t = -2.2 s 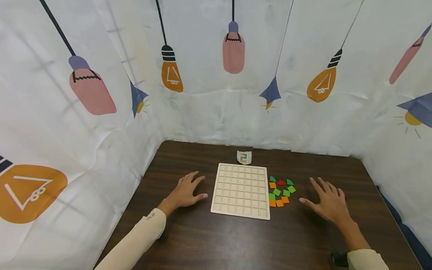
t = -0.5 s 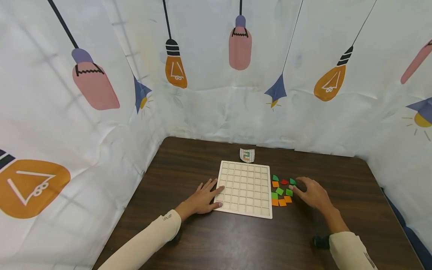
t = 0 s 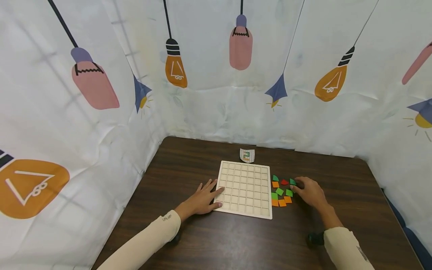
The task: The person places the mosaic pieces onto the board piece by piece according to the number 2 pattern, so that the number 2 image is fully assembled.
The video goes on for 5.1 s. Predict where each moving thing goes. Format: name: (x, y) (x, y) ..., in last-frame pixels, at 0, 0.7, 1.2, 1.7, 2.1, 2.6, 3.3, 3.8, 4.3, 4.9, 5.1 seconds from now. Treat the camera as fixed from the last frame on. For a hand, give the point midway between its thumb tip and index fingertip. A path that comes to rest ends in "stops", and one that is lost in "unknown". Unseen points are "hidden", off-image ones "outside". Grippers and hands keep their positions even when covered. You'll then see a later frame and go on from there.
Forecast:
dark green quarter-circle tile: (292, 181) (292, 180) (292, 181) (291, 181) (291, 181) (290, 180) (288, 180) (287, 178) (280, 176) (268, 176) (263, 176)
right hand: (288, 185) (288, 184) (288, 184) (286, 183) (286, 183) (285, 183) (284, 183) (282, 180) (275, 178) (263, 179) (258, 179)

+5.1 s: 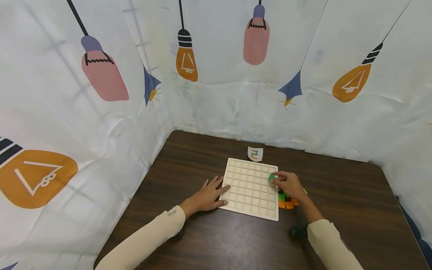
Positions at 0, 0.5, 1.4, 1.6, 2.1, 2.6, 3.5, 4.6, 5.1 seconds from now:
dark green quarter-circle tile: (271, 177) (265, 176) (260, 174) stops
right hand: (266, 179) (260, 177) (254, 176) (253, 176) (252, 175) (253, 175) (252, 175) (263, 176) (290, 185)

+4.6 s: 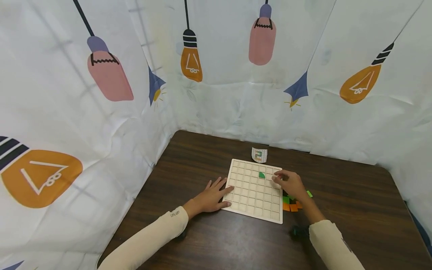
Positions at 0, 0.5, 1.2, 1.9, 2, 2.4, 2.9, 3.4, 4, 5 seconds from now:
light green square tile: (310, 194) (310, 194) (310, 194) (308, 194) (308, 194) (309, 194) (309, 193) (308, 191) (300, 184) (271, 176)
right hand: (268, 177) (295, 187) (304, 196) (304, 196) (304, 196) (304, 196) (304, 195) (303, 194) (295, 187) (266, 178)

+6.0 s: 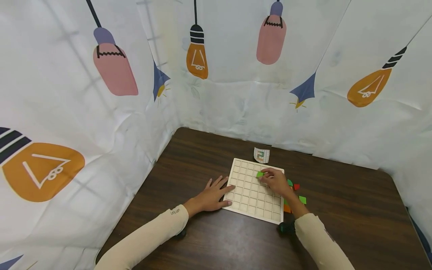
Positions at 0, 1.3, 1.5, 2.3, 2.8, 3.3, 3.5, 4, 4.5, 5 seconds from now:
right hand: (254, 177) (251, 175) (251, 175) (251, 175) (254, 174) (271, 181) (278, 185) (292, 199) (298, 209) (296, 208)

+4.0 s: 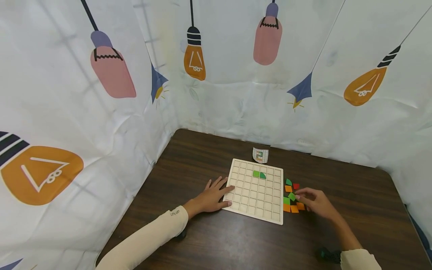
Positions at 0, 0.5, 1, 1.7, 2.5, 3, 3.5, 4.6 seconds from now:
orange square tile: (300, 206) (300, 206) (301, 205) (302, 205) (302, 205) (303, 204) (299, 196) (267, 179)
right hand: (291, 198) (297, 209) (296, 208) (296, 207) (296, 208) (296, 206) (293, 197) (260, 180)

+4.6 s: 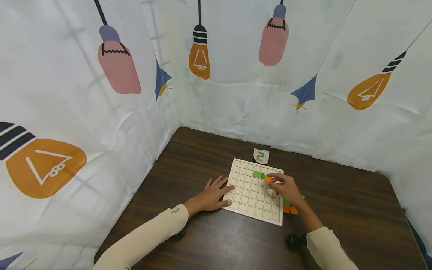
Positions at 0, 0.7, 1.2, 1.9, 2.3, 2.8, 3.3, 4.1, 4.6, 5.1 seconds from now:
orange square tile: (268, 179) (259, 175) (254, 173) (251, 173) stops
right hand: (261, 181) (253, 177) (248, 175) (245, 175) stops

